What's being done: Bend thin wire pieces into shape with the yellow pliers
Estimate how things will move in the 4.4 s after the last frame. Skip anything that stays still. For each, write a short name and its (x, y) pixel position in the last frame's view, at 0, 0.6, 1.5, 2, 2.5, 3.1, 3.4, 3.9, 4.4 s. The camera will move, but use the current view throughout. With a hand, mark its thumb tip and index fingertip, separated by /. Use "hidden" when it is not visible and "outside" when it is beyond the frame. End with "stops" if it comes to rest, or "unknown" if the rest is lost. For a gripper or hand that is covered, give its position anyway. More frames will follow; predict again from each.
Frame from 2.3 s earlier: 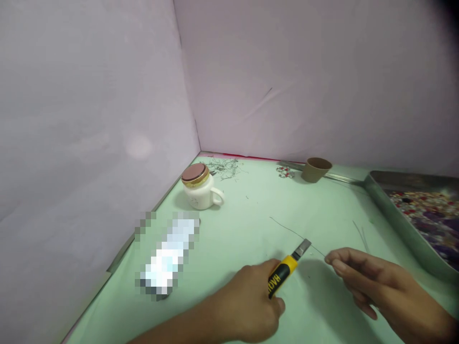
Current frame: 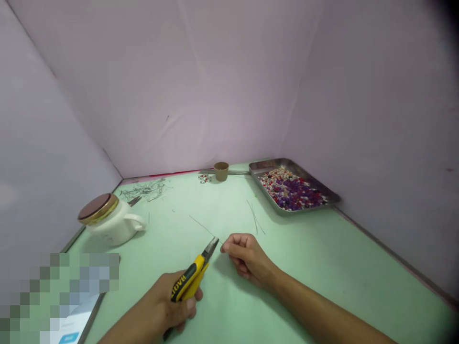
yellow and black pliers: (196, 268) (200, 268) (201, 270) (202, 274) (202, 268) (204, 275) stops
left hand: (198, 301)/(201, 301) (197, 304)/(202, 305) (192, 291)/(198, 267) (203, 309)/(207, 306) (181, 306)/(195, 265) (210, 314)/(213, 303) (193, 302)/(202, 288) (204, 309)/(204, 309) (197, 302)/(206, 287)

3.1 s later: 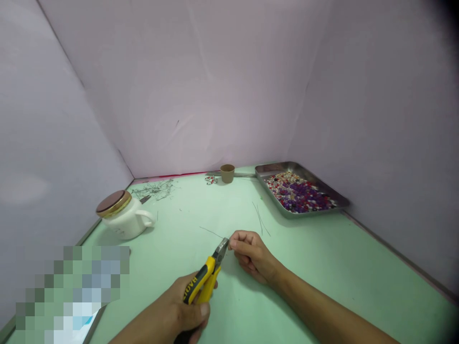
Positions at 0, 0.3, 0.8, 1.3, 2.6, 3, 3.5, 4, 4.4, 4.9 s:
left hand: (214, 305)/(217, 296) (198, 294)/(207, 282) (209, 300)/(208, 300) (202, 294)/(211, 281) (207, 299)/(202, 303) (207, 298)/(202, 301) (208, 292)/(204, 298) (205, 299)/(207, 298) (206, 298)/(205, 300) (206, 299)/(205, 302)

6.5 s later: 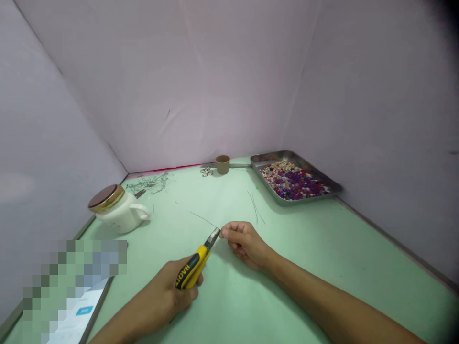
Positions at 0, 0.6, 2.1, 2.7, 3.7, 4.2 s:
yellow and black pliers: (199, 255) (200, 255) (199, 254) (199, 258) (193, 249) (193, 247)
small brown cup: (222, 164) (222, 164) (222, 164) (222, 164) (218, 164) (241, 159)
left hand: (196, 293)/(202, 284) (194, 295)/(203, 285) (196, 281)/(206, 269) (201, 294)/(202, 296) (186, 270)/(196, 269) (184, 269)/(198, 258)
right hand: (222, 231)/(222, 237) (221, 232)/(223, 237) (220, 233)/(227, 240) (220, 235)/(225, 242) (225, 167)/(222, 161) (250, 164)/(248, 166)

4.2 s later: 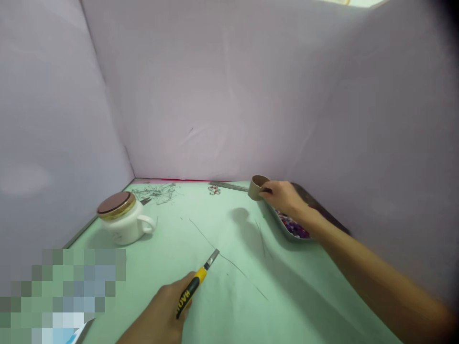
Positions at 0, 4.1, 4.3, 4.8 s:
yellow and black pliers: (199, 276) (197, 275) (196, 273) (207, 293)
thin wire piece: (218, 252) (215, 251) (214, 248) (225, 263)
small brown cup: (258, 188) (363, 256) stops
small cluster of beads: (214, 190) (201, 188) stops
left hand: (189, 302)/(204, 290) (183, 306)/(204, 289) (185, 302)/(202, 292) (202, 326)/(219, 316)
right hand: (264, 193)/(261, 194) (212, 191)/(208, 189) (231, 207)/(226, 213) (230, 269)/(229, 275)

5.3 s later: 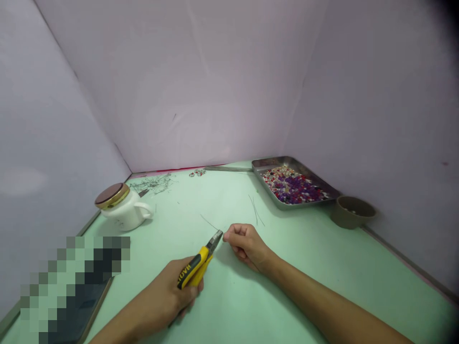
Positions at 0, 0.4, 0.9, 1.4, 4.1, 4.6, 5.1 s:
small brown cup: (352, 212) (352, 212) (352, 212) (352, 212) (241, 170) (239, 165) (342, 210)
left hand: (200, 287)/(204, 286) (175, 285)/(196, 245) (205, 299)/(207, 294) (186, 284)/(205, 257) (176, 298)/(197, 252) (178, 298)/(198, 252) (177, 285)/(201, 253)
right hand: (223, 235)/(230, 240) (222, 234)/(228, 239) (225, 234)/(230, 242) (219, 235)/(225, 240) (246, 177)/(244, 153) (248, 170)/(233, 155) (333, 210)/(348, 181)

